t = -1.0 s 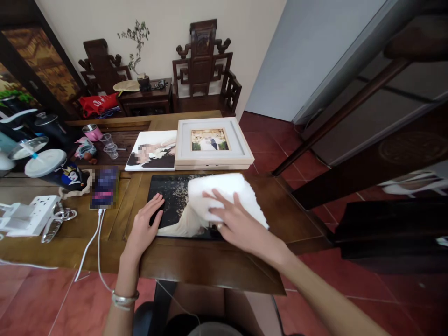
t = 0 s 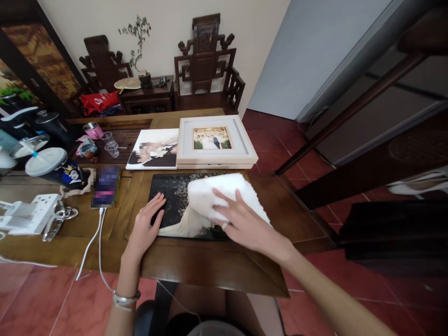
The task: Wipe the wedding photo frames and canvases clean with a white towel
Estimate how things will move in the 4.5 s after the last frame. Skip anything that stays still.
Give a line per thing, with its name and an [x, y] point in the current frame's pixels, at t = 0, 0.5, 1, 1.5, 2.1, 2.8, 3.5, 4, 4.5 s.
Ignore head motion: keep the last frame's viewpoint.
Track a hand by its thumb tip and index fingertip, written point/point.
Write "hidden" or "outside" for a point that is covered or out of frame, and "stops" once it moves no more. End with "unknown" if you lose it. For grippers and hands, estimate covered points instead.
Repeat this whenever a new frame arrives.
white towel: [225, 198] [222, 191] [228, 223] [212, 190] [204, 198] [205, 243] [194, 194] [211, 221] [183, 219]
left hand: [164, 212]/[168, 200] [164, 212]/[169, 200] [164, 212]/[169, 200] [163, 212]/[169, 200] [163, 212]/[169, 200] [163, 212]/[169, 201] [163, 212]/[168, 200] [163, 212]/[168, 200] [143, 212]/[150, 191]
right hand: [224, 220]/[208, 218] [220, 212]/[206, 208] [229, 256]/[208, 253] [204, 213]/[190, 206] [198, 219]/[183, 213] [199, 282]/[182, 276] [183, 216]/[172, 209] [209, 250]/[189, 245] [171, 256]/[160, 249]

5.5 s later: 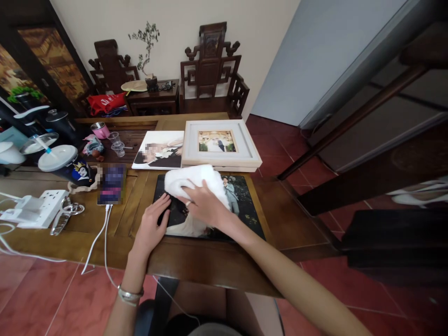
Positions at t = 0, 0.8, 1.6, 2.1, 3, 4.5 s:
white towel: [197, 185] [235, 214] [241, 240] [223, 185] [237, 204] [226, 226]
right hand: [187, 199]/[178, 194] [231, 237]/[217, 236] [239, 274]/[219, 270] [214, 200]/[203, 197] [233, 225]/[218, 223] [221, 259]/[201, 251]

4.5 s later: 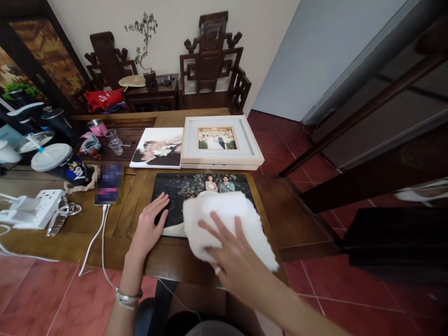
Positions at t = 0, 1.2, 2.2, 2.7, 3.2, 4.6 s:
white towel: [225, 227] [223, 239] [221, 246] [194, 190] [216, 212] [243, 229]
right hand: [220, 260]/[200, 253] [216, 271]/[195, 267] [224, 283]/[198, 277] [178, 213]/[170, 204] [211, 237]/[195, 236] [243, 253]/[228, 254]

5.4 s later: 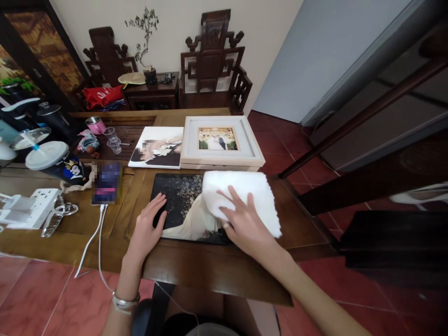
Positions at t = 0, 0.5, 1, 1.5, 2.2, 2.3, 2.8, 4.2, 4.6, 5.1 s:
white towel: [239, 199] [235, 220] [221, 200] [216, 213] [213, 252] [213, 246] [200, 185] [248, 208] [238, 184] [246, 208]
left hand: [166, 213]/[170, 201] [166, 213]/[170, 200] [166, 212]/[170, 200] [166, 213]/[170, 201] [164, 213]/[170, 200] [164, 213]/[170, 200] [165, 213]/[169, 198] [166, 206]/[172, 190] [168, 206]/[170, 189] [169, 204]/[172, 188]
right hand: [229, 221]/[217, 216] [233, 247]/[213, 241] [211, 226]/[196, 217] [211, 240]/[193, 234] [207, 293]/[185, 281] [207, 287]/[183, 275] [187, 202]/[178, 193] [243, 231]/[238, 237] [228, 197]/[220, 197] [240, 230]/[232, 233]

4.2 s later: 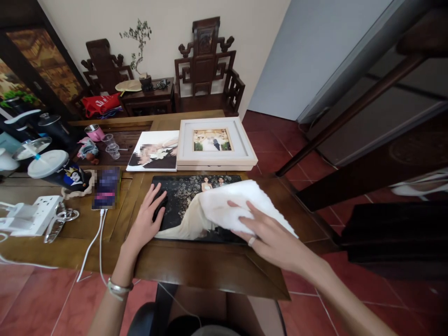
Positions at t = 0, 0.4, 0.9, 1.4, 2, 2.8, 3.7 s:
white towel: [242, 206] [232, 184] [241, 206] [236, 207] [236, 202] [231, 198] [235, 214]
right hand: [238, 229]/[234, 235] [223, 196]/[216, 197] [235, 227]/[228, 231] [233, 232]/[223, 234] [227, 224]/[216, 223] [218, 214]/[211, 210] [222, 235]/[214, 231]

